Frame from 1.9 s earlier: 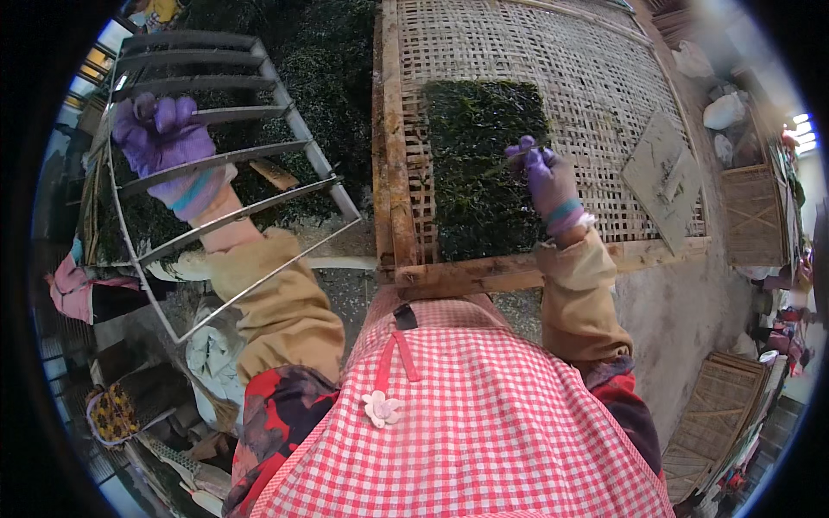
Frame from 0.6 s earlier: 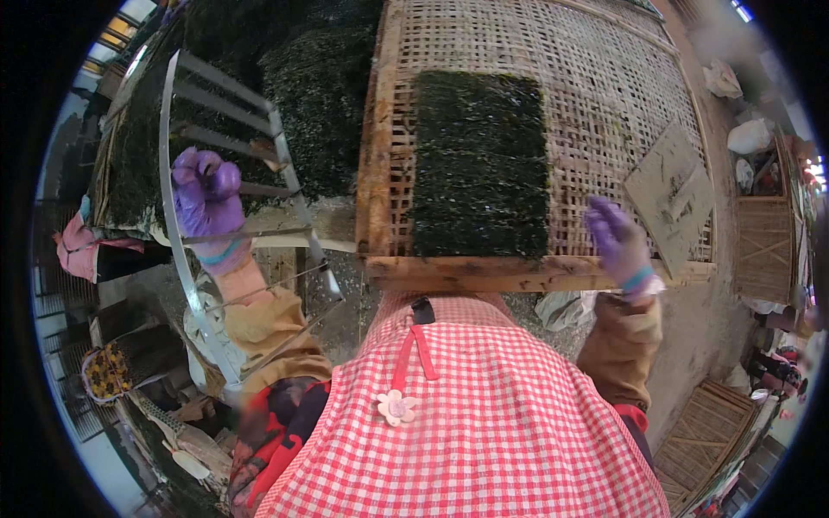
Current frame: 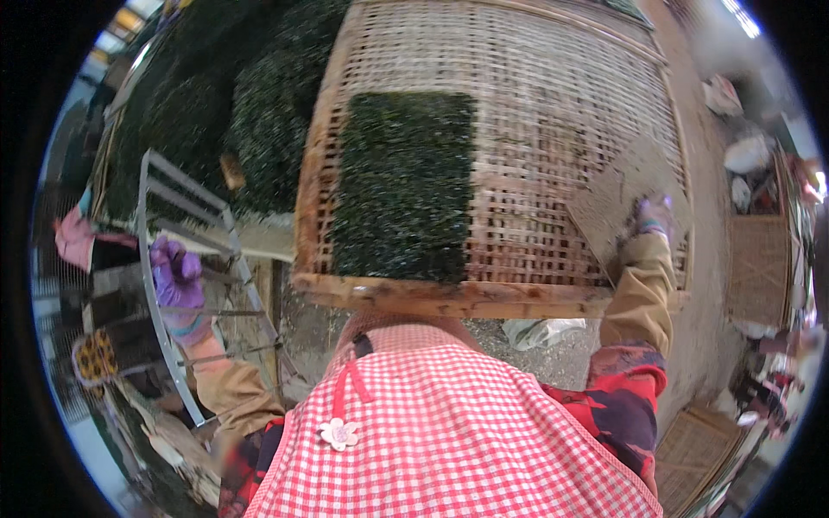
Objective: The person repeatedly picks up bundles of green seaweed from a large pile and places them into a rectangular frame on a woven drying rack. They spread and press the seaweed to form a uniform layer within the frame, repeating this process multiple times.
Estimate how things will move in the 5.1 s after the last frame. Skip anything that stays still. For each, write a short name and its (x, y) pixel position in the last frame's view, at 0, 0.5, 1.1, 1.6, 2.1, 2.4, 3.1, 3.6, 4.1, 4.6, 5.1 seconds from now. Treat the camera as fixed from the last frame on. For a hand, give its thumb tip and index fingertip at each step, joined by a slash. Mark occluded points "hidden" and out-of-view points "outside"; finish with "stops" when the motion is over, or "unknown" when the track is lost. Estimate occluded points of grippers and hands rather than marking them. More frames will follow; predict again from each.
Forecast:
metal grid frame: (201, 278) (185, 252) (247, 183) (615, 213) (589, 213) (590, 212) (584, 197) (543, 193) (547, 196) (540, 193) (533, 186)
flat pressing board with handle: (628, 207) (438, 182) (391, 181) (438, 178) (387, 171) (391, 179) (390, 184) stops
left hand: (156, 258)/(164, 239) (137, 252)/(145, 234) (233, 155)/(244, 140) (549, 177)/(535, 128) (384, 159)/(347, 150) (392, 166)/(360, 156) (391, 167)/(355, 157) (396, 163)/(358, 153) (394, 159)/(360, 149) (398, 159)/(364, 149) (413, 169)/(387, 159)
right hand: (646, 200)/(662, 198) (451, 172)/(475, 136) (395, 166)/(422, 146) (591, 294)/(581, 291) (587, 277)/(576, 279) (587, 279)/(577, 282) (592, 278)/(582, 283) (576, 247)/(585, 234) (586, 238)/(591, 224) (583, 236)/(586, 224) (593, 238)/(597, 229)

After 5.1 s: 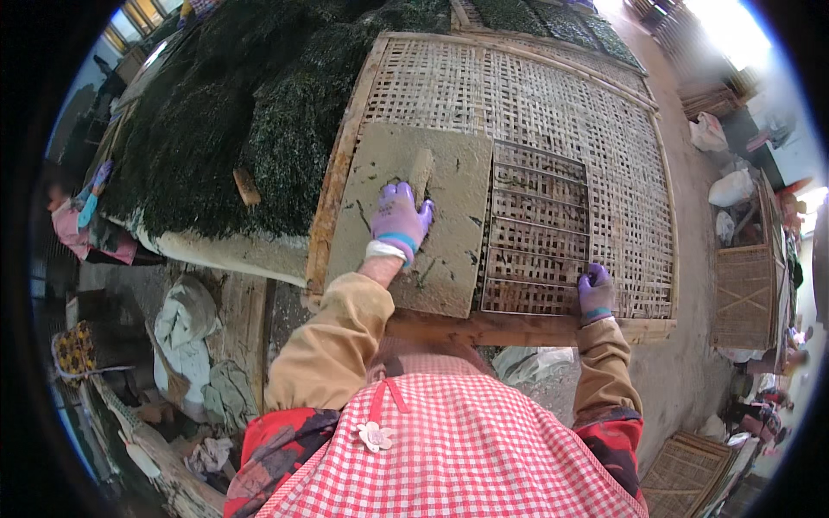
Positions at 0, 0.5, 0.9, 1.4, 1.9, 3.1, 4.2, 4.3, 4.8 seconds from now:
metal grid frame: (536, 227) (535, 227) (540, 227) (520, 209) stops
small wooden brush: (246, 186) (246, 186) (246, 186) (246, 186) (257, 185) (207, 170) stops
bundle of long seaweed strands: hidden hidden hidden hidden hidden (199, 143) (113, 98) (114, 101) (120, 89)
left hand: (428, 204)/(404, 192) (422, 206)/(394, 189) (420, 204)/(391, 186) (344, 222)/(340, 213) (264, 185)/(268, 194) (177, 270)/(183, 266) (166, 235)/(169, 228) (163, 232)/(167, 225) unknown
right hand: (584, 276)/(589, 267) (582, 280)/(586, 272) (580, 279)/(585, 271) (595, 285)/(596, 281) (505, 292)/(522, 280) (200, 158)/(206, 145) unknown

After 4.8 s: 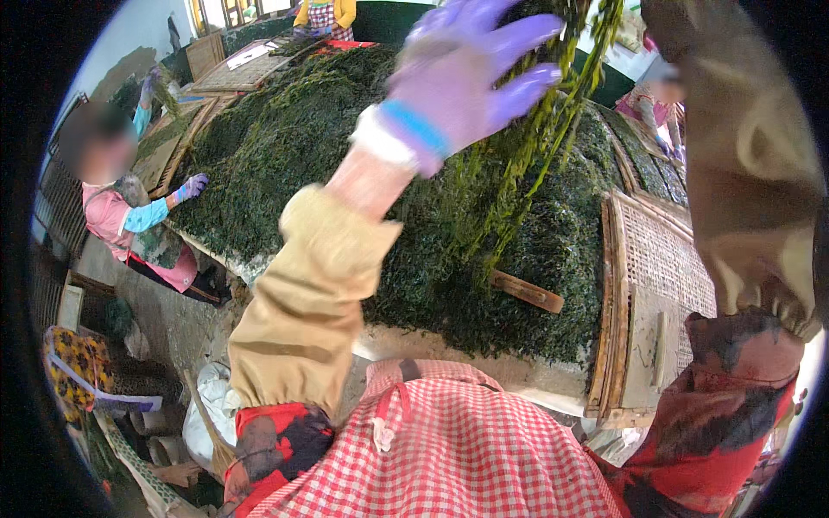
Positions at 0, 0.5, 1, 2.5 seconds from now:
bundle of long seaweed strands: (538, 123) (506, 93) (517, 101) (493, 212)
left hand: (549, 74)/(552, 30) (432, 288)/(433, 280) (503, 228)/(483, 232) (504, 242)/(498, 254)
right hand: outside outside outside (510, 189)/(509, 187)

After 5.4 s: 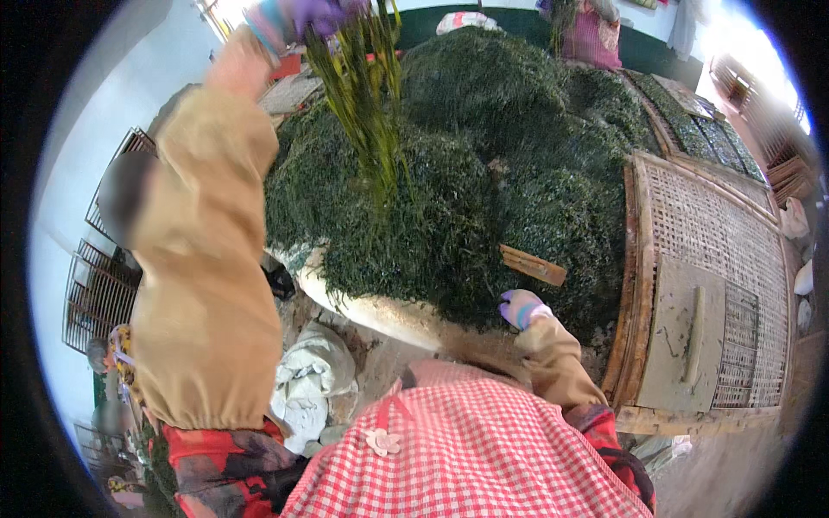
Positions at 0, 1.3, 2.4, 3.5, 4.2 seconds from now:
bundle of long seaweed strands: (363, 97) (713, 302) (721, 300) (720, 296) (710, 295)
left hand: outside (705, 319)/(696, 329) (708, 301)/(704, 295) (713, 284)/(702, 277) (684, 259)/(683, 245)
right hand: (494, 295)/(495, 289) (768, 281)/(766, 282) (789, 344)/(784, 356) (721, 308)/(720, 289) (718, 309)/(716, 291)

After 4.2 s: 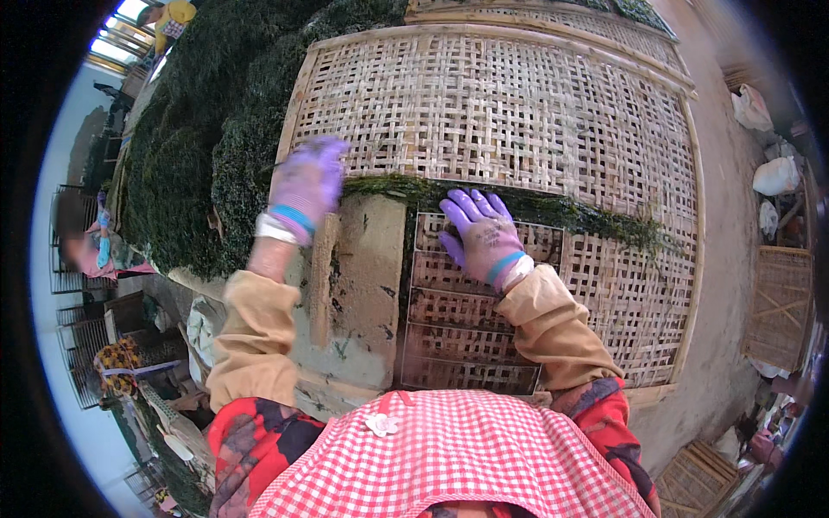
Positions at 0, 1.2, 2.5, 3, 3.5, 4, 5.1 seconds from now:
bundle of long seaweed strands: (479, 199) (483, 181) (474, 181) stops
small clump of seaweed: hidden hidden hidden hidden hidden (222, 177) (502, 199)
left hand: (331, 174)/(340, 150) (423, 218)/(445, 193) (219, 244)/(212, 236) (194, 249)/(192, 241) (213, 212)/(210, 214) (225, 178)/(217, 178) (486, 205)/(492, 190)
right hand: (450, 233)/(451, 201) (539, 328)/(541, 323) (468, 229)/(467, 198) (449, 227)/(446, 197) (463, 227)/(463, 200) (462, 225)/(461, 201) (518, 229)/(525, 205)

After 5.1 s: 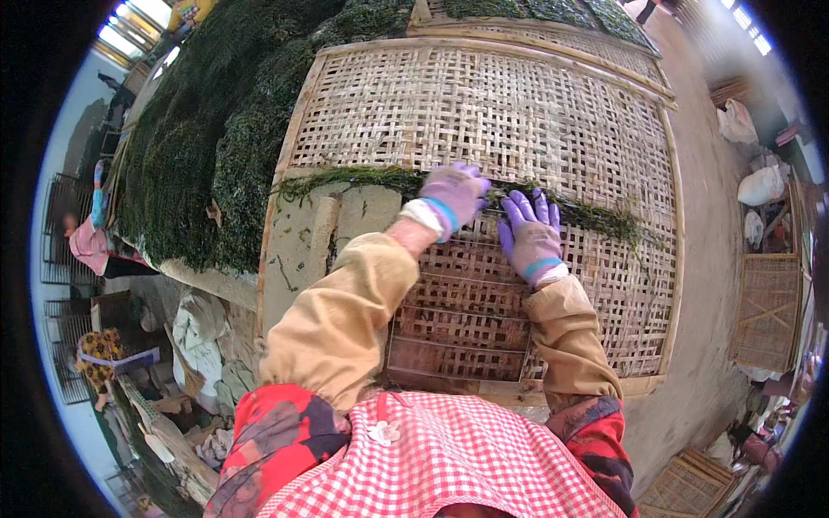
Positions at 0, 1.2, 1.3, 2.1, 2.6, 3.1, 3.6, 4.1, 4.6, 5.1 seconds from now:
small clump of seaweed: hidden hidden hidden hidden hidden (238, 250) (192, 154) (525, 203) hidden hidden
left hand: (475, 199)/(481, 186) (410, 199)/(429, 177) (413, 203)/(433, 185) (317, 185)/(312, 164) (267, 253)/(268, 243) (232, 237)/(235, 236) (183, 162)/(190, 152) (483, 191)/(483, 176) (458, 215)/(474, 199) (496, 201)/(511, 173)
right hand: (505, 220)/(510, 200) (515, 222)/(531, 205) (510, 221)/(526, 204) (429, 213)/(436, 180) (437, 211)/(440, 181) (429, 211)/(436, 181) (500, 203)/(500, 186) (558, 239)/(561, 224) (531, 194)/(539, 179) (535, 212)/(536, 196)

